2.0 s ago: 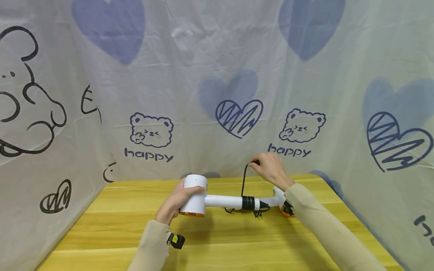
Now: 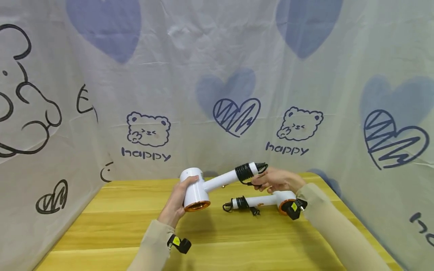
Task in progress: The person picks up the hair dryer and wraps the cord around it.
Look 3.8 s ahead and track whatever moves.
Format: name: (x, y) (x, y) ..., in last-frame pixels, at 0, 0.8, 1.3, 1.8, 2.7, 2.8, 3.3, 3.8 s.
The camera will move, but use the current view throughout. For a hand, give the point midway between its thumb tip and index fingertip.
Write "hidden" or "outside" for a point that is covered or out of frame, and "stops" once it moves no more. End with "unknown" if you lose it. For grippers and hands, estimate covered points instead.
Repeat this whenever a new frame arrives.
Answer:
white hair dryer with black cord: (212, 184) (212, 198) (205, 200) (198, 202) (181, 208) stops
left hand: (197, 175) (200, 183) (194, 184) (187, 186) (173, 191) stops
right hand: (249, 183) (234, 185) (227, 184) (221, 187) (204, 196) (204, 196) (205, 196) (208, 195)

